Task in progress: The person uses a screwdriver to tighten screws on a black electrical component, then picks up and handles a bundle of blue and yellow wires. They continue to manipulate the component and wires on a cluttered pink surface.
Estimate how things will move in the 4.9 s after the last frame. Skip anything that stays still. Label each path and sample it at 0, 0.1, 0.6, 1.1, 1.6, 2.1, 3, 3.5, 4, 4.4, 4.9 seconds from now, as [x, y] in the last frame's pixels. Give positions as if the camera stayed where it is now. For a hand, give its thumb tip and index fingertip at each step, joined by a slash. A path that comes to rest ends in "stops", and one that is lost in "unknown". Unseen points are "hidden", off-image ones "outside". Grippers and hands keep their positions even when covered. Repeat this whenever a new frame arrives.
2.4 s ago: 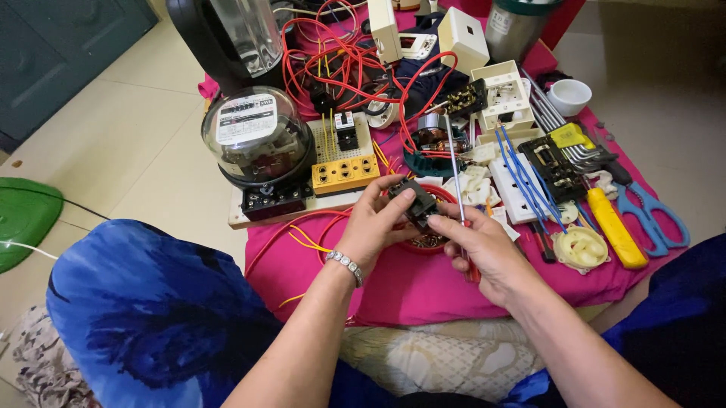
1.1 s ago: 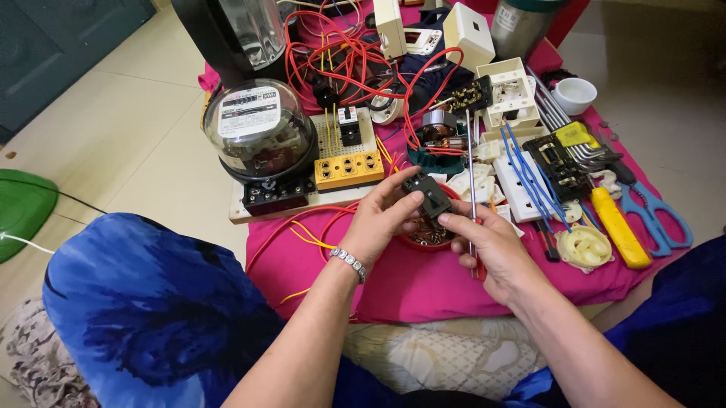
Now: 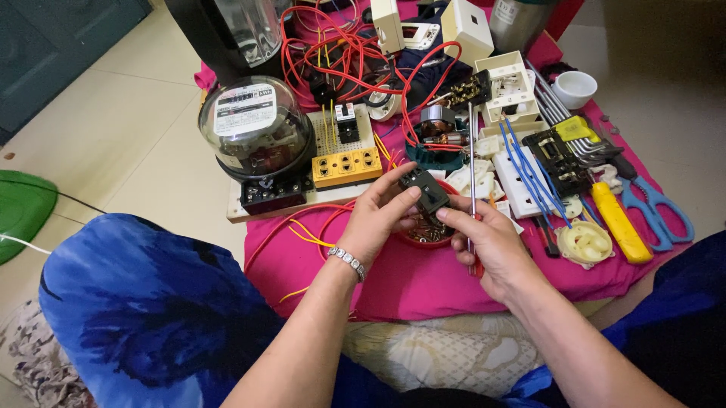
black circuit breaker: [425, 190] [425, 192] [445, 183] [535, 152] [568, 147] [583, 113] [541, 113] stops
red-handled screwdriver: [473, 198] [473, 198] [493, 211] [583, 176] [618, 181] [638, 146] [616, 112] [439, 177] [376, 198] stops
left hand: [422, 191]/[413, 165] [421, 191]/[412, 164] [410, 183]/[403, 162] [387, 191]/[390, 176] [389, 190]/[392, 177] [391, 194]/[393, 178] [390, 194]/[393, 180] [412, 174]/[419, 179] [373, 171]/[398, 179] stops
right hand: [438, 213]/[445, 201] [438, 214]/[445, 201] [460, 200]/[466, 191] [551, 172]/[546, 176] [591, 162]/[585, 168] [613, 128]/[609, 129] [584, 122]/[590, 115] [441, 217]/[450, 195] [533, 192]/[562, 185] [539, 193]/[572, 191] [544, 196]/[560, 196]

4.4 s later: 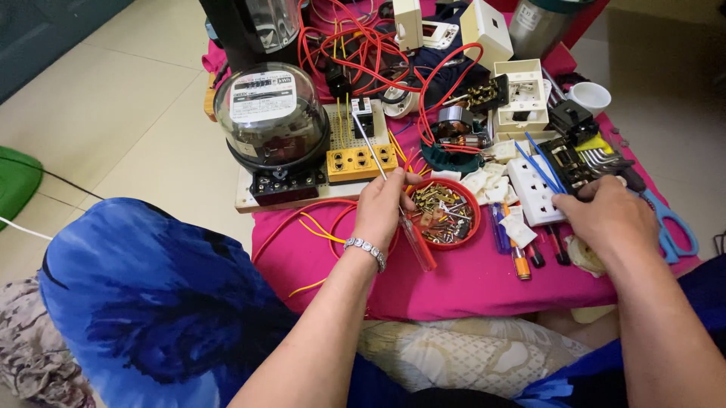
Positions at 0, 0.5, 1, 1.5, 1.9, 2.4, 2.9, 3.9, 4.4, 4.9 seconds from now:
red-handled screwdriver: [394, 193] [393, 192] [393, 194] [392, 194] [356, 184] [396, 192] [393, 194] [405, 200] [368, 178] [378, 197]
bundle of blue wires: [552, 181] [555, 183] [537, 178] [445, 206] [422, 196] [449, 212] [442, 204] [491, 237] [450, 280] [446, 291]
left hand: [396, 170]/[419, 182] [398, 171]/[420, 182] [401, 168]/[424, 177] [416, 160]/[427, 165] [366, 147]/[383, 154] [424, 165]/[432, 171] [418, 169]/[425, 177] [448, 196]/[442, 190] [390, 184]/[391, 182] [394, 245]/[373, 213]
right hand: [558, 200]/[590, 200] [561, 203]/[576, 204] [545, 194]/[543, 192] [452, 222]/[451, 221] [470, 232]/[466, 231] [476, 189]/[472, 185] [447, 208]/[438, 212] [483, 233]/[492, 240] [440, 272]/[448, 276] [445, 290]/[453, 293]

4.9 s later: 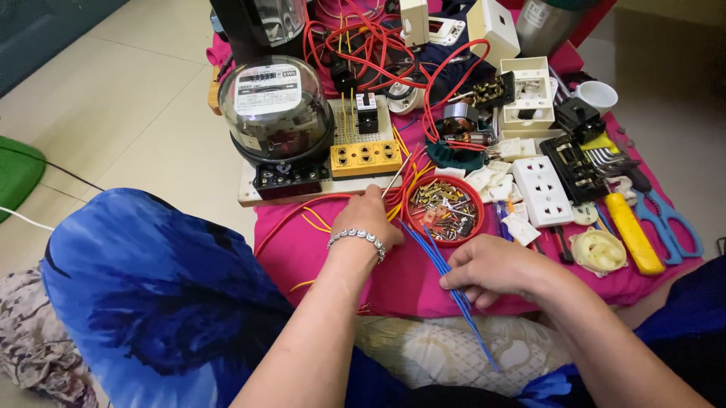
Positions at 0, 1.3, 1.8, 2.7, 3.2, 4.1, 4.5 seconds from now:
red-handled screwdriver: [383, 193] [365, 173] [364, 177] [369, 189] [396, 179] [429, 167] [433, 164]
bundle of blue wires: [451, 286] [375, 257] [373, 248] [365, 258] stops
bundle of red and yellow wires: [331, 223] [381, 186] [383, 190] [385, 208] [373, 247] stops
left hand: [399, 240]/[378, 208] [373, 196]/[371, 192] [369, 198]/[372, 193] [392, 218]/[379, 208] [397, 152]/[406, 148] [364, 119]/[365, 115] [361, 93]/[362, 87]
right hand: [449, 286]/[457, 289] [368, 250]/[374, 260] [380, 243]/[378, 240] [410, 255]/[402, 245] [395, 214]/[395, 212] [419, 195]/[415, 197] [422, 194]/[419, 197]

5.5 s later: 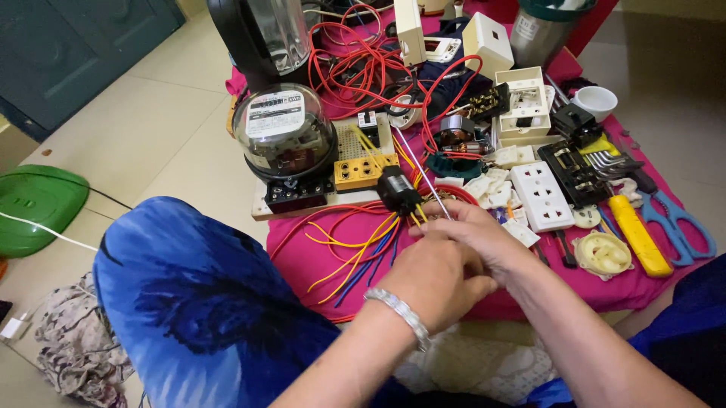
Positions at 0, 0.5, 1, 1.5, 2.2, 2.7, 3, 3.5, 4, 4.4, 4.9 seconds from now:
red-handled screwdriver: [441, 206] [449, 197] [500, 191] [485, 203] [480, 214] [481, 212] [481, 210] [497, 224] [471, 225] [465, 228] [471, 236]
black circuit breaker with yellow wires: [398, 190] [411, 177] [372, 163] [393, 171] [397, 177] [405, 187] [401, 186] [393, 184] [395, 186] [392, 180] [391, 179]
short yellow wire: [372, 147] [393, 126] [389, 113] [408, 118] [443, 136] [456, 150] [451, 151] [436, 148] [439, 149] [432, 138] [439, 141]
left hand: [486, 286]/[476, 283] [402, 183]/[384, 195] [399, 168]/[380, 174] [416, 182]/[393, 178] [416, 197]/[392, 172] [420, 208]/[401, 180] [416, 207]/[394, 180] [407, 201]/[381, 178] [412, 204]/[389, 185] [409, 194]/[386, 179] [407, 199]/[385, 170]
right hand: [422, 228]/[419, 214] [434, 222]/[429, 204] [480, 218]/[481, 208] [473, 228]/[487, 211] [477, 226]/[481, 222] [477, 225]/[480, 221] [482, 221]/[482, 220] [510, 240]/[500, 236] [486, 250]/[477, 233] stops

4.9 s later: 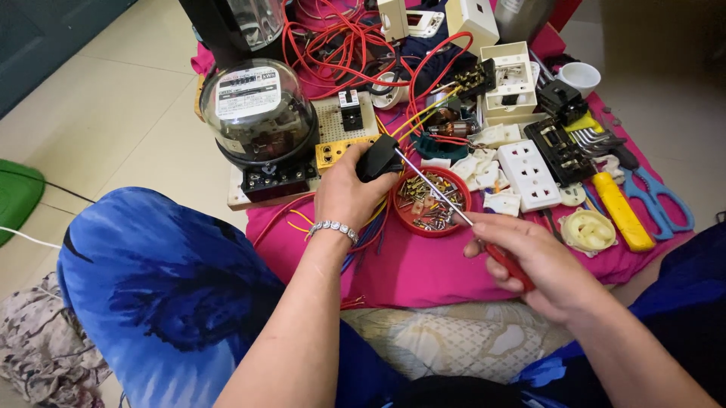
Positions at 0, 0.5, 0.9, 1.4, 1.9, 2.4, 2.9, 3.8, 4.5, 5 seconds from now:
red-handled screwdriver: [463, 216] [460, 220] [463, 220] [466, 223] [461, 220] [463, 217] [460, 217] [458, 223] [463, 225] [466, 234]
black circuit breaker with yellow wires: [378, 159] [380, 159] [383, 163] [381, 162] [375, 158] [376, 157] [375, 158] [375, 159] [379, 161] [391, 166]
short yellow wire: [429, 117] [429, 119] [432, 124] [430, 125] [421, 118] [422, 118] [421, 120] [419, 118] [424, 124] [440, 131]
left hand: [395, 180]/[372, 150] [395, 185]/[378, 145] [396, 190]/[378, 149] [392, 186]/[376, 148] [382, 182]/[370, 144] [383, 181]/[373, 143] [386, 180]/[373, 144] [389, 181]/[373, 146] [391, 184]/[375, 145] [401, 190]/[391, 149]
right hand: [480, 227]/[464, 213] [481, 222]/[449, 221] [479, 228]/[461, 215] [483, 235]/[468, 216] [477, 241]/[461, 216] [473, 242]/[461, 218] [483, 218]/[464, 217] [469, 238]/[461, 223] [481, 229]/[462, 231] [467, 238]/[460, 245]

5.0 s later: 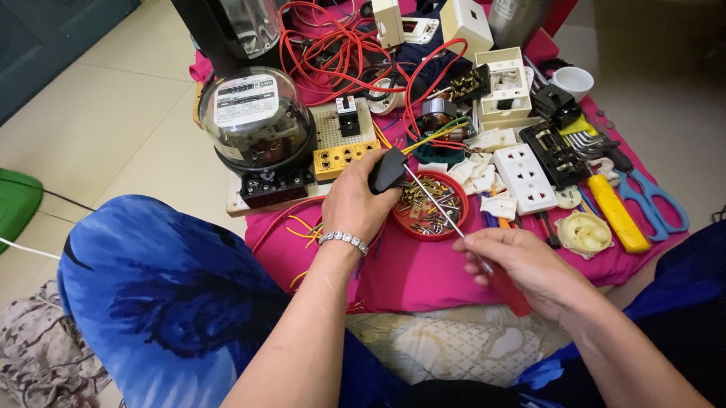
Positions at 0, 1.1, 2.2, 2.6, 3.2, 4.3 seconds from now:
red-handled screwdriver: [463, 237] [487, 155] [408, 204] [422, 203] [442, 206] [445, 211]
black circuit breaker with yellow wires: [388, 170] [414, 185] [342, 147] [348, 148] [362, 157] [364, 158]
short yellow wire: [436, 135] [462, 171] [375, 227] stops
left hand: [397, 194]/[387, 154] [417, 213]/[422, 162] [357, 166]/[330, 134] [364, 165]/[337, 138] [380, 180]/[357, 143] [381, 181]/[362, 142]
right hand: [464, 241]/[457, 248] [465, 180]/[468, 164] [381, 220]/[385, 219] [425, 227]/[419, 198] [458, 221]/[443, 203] [456, 220]/[443, 205]

